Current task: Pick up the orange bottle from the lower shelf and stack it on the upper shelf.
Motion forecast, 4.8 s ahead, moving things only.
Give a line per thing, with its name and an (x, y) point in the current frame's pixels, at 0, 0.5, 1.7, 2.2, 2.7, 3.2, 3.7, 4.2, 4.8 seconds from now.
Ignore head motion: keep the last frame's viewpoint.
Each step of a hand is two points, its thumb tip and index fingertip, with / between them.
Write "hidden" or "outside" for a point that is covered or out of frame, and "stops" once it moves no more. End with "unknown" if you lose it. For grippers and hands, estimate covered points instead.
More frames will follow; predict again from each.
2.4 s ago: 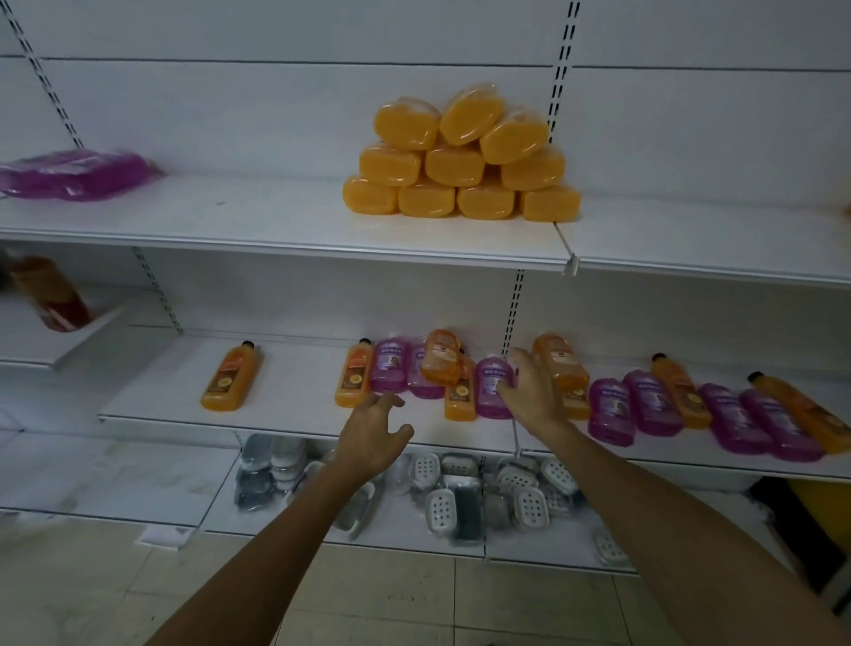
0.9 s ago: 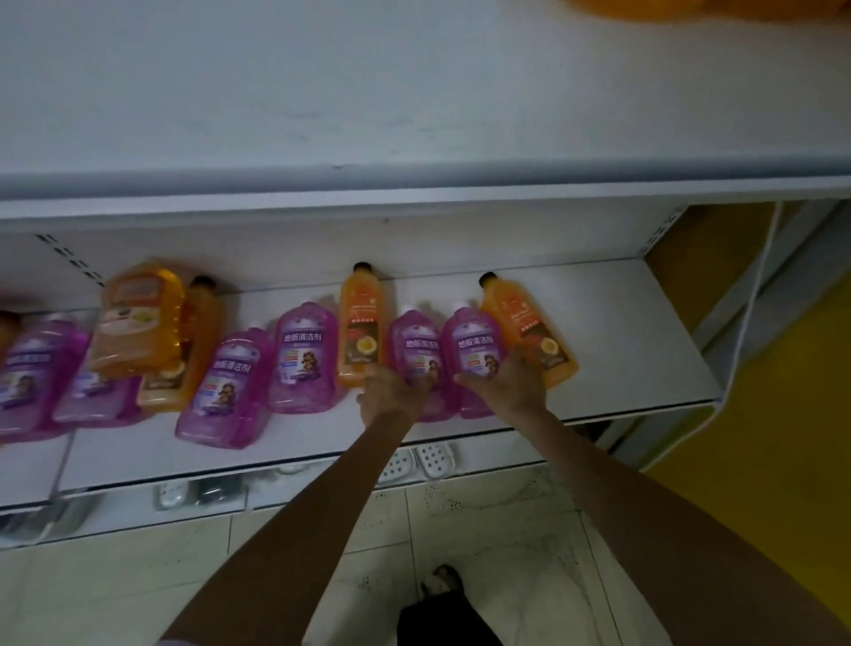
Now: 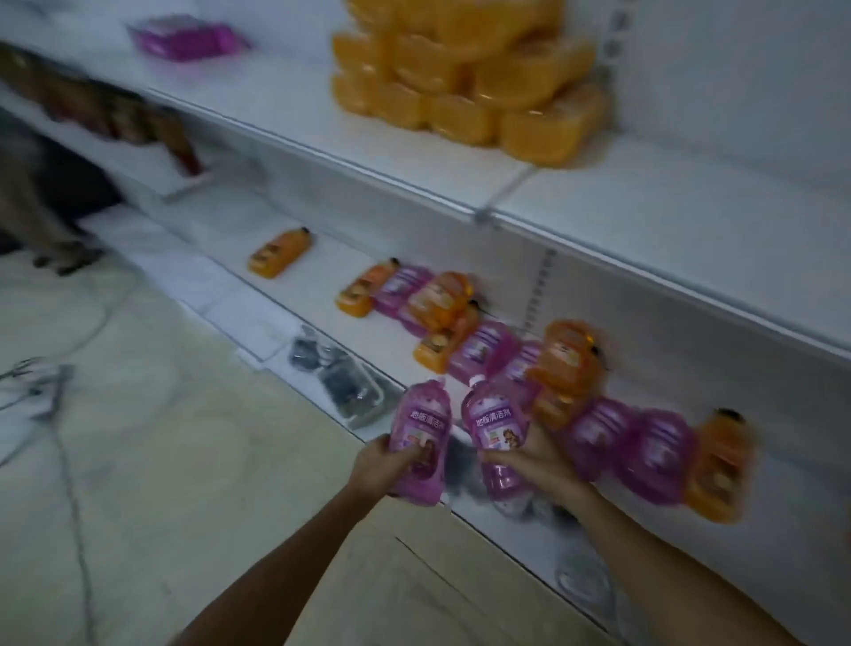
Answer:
purple cleaner bottle: (420, 441) (36, 339) (223, 22) (231, 51) stops
purple cleaner bottle: (496, 437) (168, 295) (244, 13) (253, 55) (264, 60) stops
orange juice bottle with black cap: (279, 252) (279, 252) (279, 252) (279, 252) (279, 252) (279, 252) (279, 252) (282, 245) (253, 223)
orange juice bottle with black cap: (366, 288) (366, 288) (366, 288) (366, 288) (366, 288) (366, 288) (366, 288) (321, 267) (269, 236)
left hand: (435, 447)/(415, 444) (56, 336)/(40, 346) (212, 20)/outside (204, 33)/(224, 34) (190, 58)/(215, 42) (203, 172)/(215, 158) (272, 257)/(277, 238) (270, 258)/(269, 239) (239, 239)/(238, 224)
right hand: (474, 460)/(499, 435) (171, 325)/(215, 292) (237, 22)/outside (229, 29)/(278, 50) (250, 32)/(281, 30) (229, 108)/(231, 105) (335, 268)/(359, 272) (293, 258)/(328, 277) (248, 228)/(279, 235)

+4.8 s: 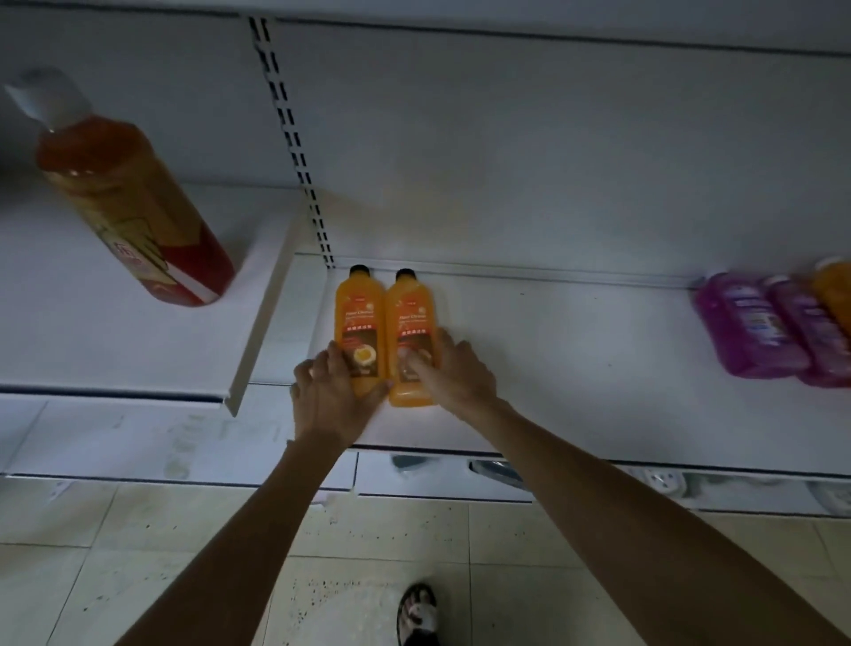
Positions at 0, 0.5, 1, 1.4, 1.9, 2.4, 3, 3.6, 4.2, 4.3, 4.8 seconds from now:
purple cleaner bottle: (749, 325) (749, 325) (752, 317) (743, 342) (708, 384) (668, 416) (580, 611) hidden hidden hidden hidden
purple cleaner bottle: (811, 330) (811, 330) (811, 330) (814, 310) (780, 341) (717, 382) (722, 470) hidden hidden hidden hidden
left hand: (392, 380)/(335, 344) (700, 359)/(663, 317) (819, 354)/(756, 315) (795, 393)/(719, 337) (793, 437)/(675, 365) (723, 444)/(655, 420) outside/(505, 575) unknown
right hand: (399, 349)/(437, 326) (748, 355)/(760, 345) outside (805, 331)/(828, 304) (773, 340)/(790, 315) (692, 381)/(731, 333) (670, 544)/(611, 291) unknown

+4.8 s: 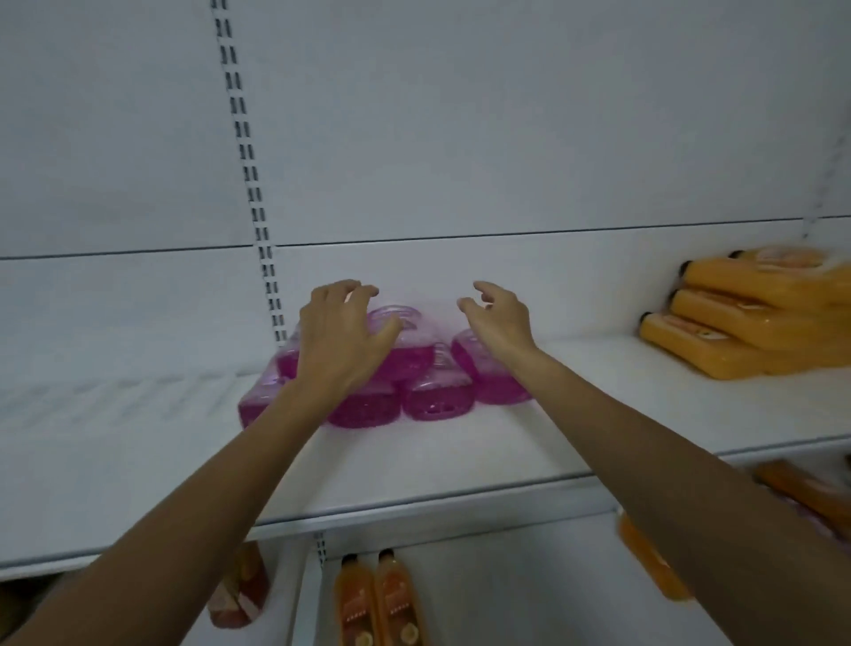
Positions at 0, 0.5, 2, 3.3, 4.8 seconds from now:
orange cleaner bottle with white cap: (652, 557) (652, 557) (653, 546) (761, 538) outside
orange cleaner bottle with white cap: (804, 487) (804, 487) (804, 487) (833, 516) outside
left hand: (398, 312)/(374, 290) outside (701, 559)/(650, 554) (802, 531)/(776, 544) outside
right hand: (463, 299)/(475, 282) outside (758, 568)/(761, 550) (828, 493)/(823, 507) outside

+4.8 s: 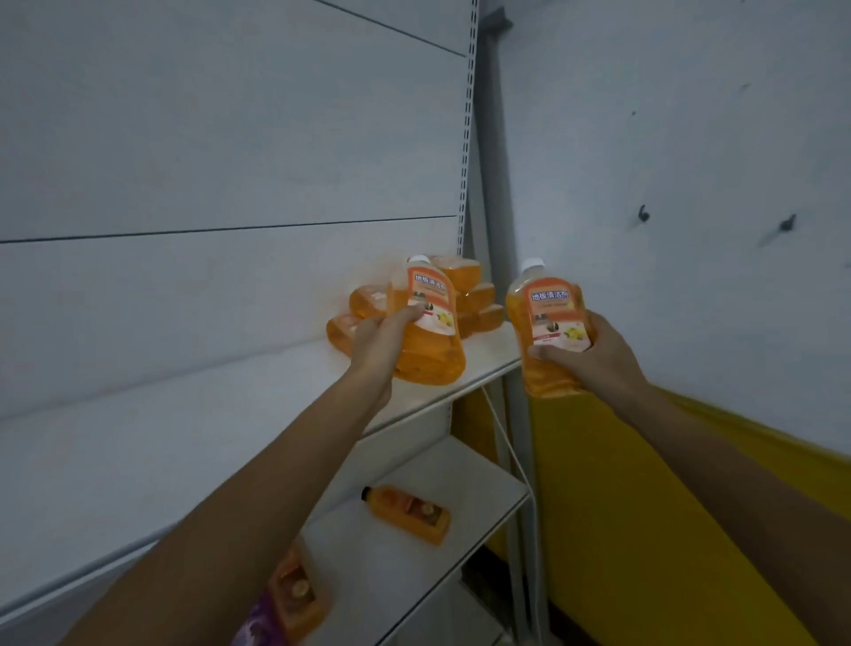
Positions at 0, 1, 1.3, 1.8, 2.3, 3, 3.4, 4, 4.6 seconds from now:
orange cleaner bottle with white cap: (425, 321) (405, 282) (395, 287) (407, 282) (407, 282) (407, 282) hidden hidden hidden
orange cleaner bottle with white cap: (549, 329) (393, 260) (385, 263) (380, 256) (380, 256) hidden hidden hidden hidden
orange juice bottle with black cap: (298, 590) (298, 590) (298, 590) (298, 590) (298, 590) (298, 590) (291, 563) outside hidden
orange juice bottle with black cap: (408, 513) (408, 513) (408, 513) (408, 513) (407, 514) (405, 516) (402, 527) (366, 594) hidden
left hand: (420, 302)/(402, 302) (442, 273)/(387, 266) (429, 285)/(372, 274) (373, 338)/(347, 311) outside (333, 586)/(301, 589) (325, 590)/(278, 579) outside unknown
right hand: (529, 344)/(560, 311) (422, 229)/(420, 222) (431, 225)/(418, 235) (387, 230)/(378, 189) (202, 562)/(145, 500) (390, 495)/(391, 469) (397, 518)/(407, 500) (360, 587)/(364, 580) unknown

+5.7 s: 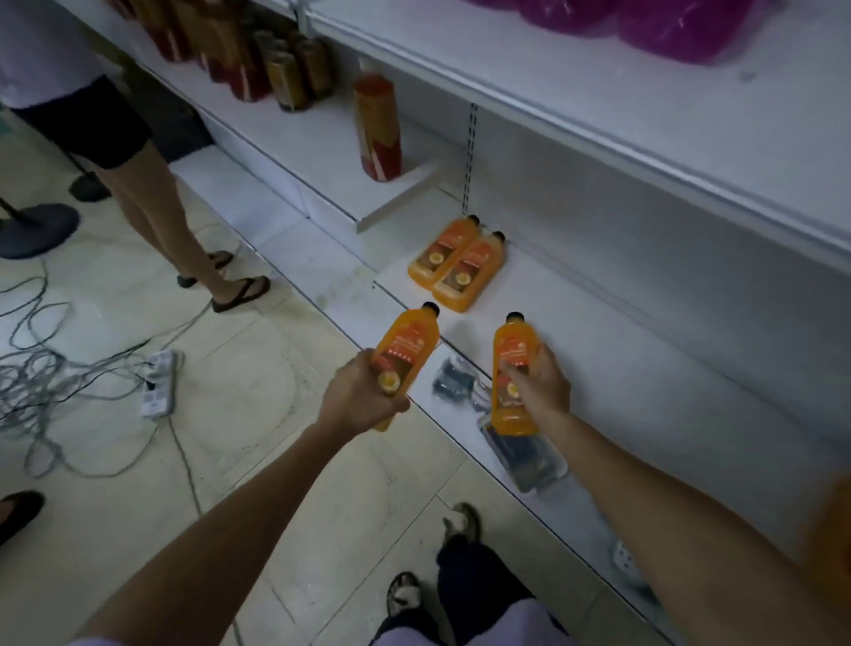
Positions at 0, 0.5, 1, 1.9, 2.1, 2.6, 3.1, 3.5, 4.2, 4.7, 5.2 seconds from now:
orange juice bottle with black cap: (403, 360) (504, 299) (504, 280) (498, 290) stops
orange juice bottle with black cap: (515, 374) (548, 328) (535, 306) stops
purple cleaner bottle: outside outside outside outside outside outside outside outside outside (495, 494) (358, 41)
purple cleaner bottle: outside outside outside outside outside outside outside outside outside (716, 556) outside
left hand: (408, 401)/(384, 361) (503, 323)/(477, 277) (508, 302)/(501, 254) outside outside outside outside outside outside (584, 634)/(477, 511) (460, 159)/outside
right hand: (499, 360)/(531, 342) (543, 314)/(577, 315) (543, 300)/(582, 301) outside outside outside outside outside outside (671, 592)/(730, 434) (594, 46)/outside

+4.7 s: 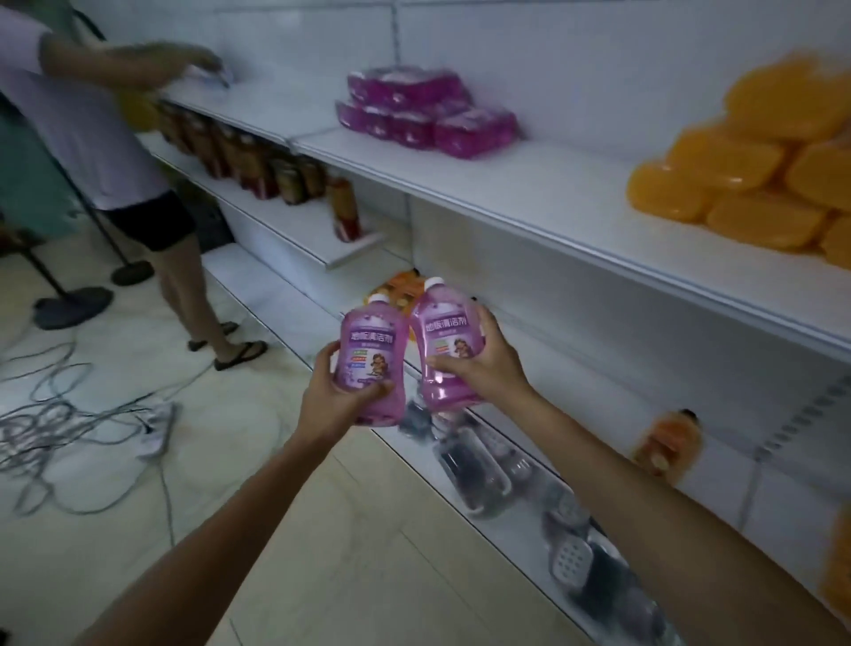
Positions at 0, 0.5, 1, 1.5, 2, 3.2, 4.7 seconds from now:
purple cleaner bottle: (371, 361) (295, 145) (362, 45) (439, 62) (432, 62) hidden hidden
purple cleaner bottle: (448, 344) (370, 124) (433, 45) (436, 93) (422, 87) hidden hidden
left hand: (391, 389)/(348, 344) (308, 164)/(259, 115) (369, 56)/(340, 21) (440, 39)/(434, 54) (439, 15)/outside (787, 614)/(815, 594) outside
right hand: (429, 362)/(466, 301) (354, 143)/(407, 76) (435, 43)/(488, 11) (470, 64)/(488, 92) (508, 58)/(551, 41) outside outside

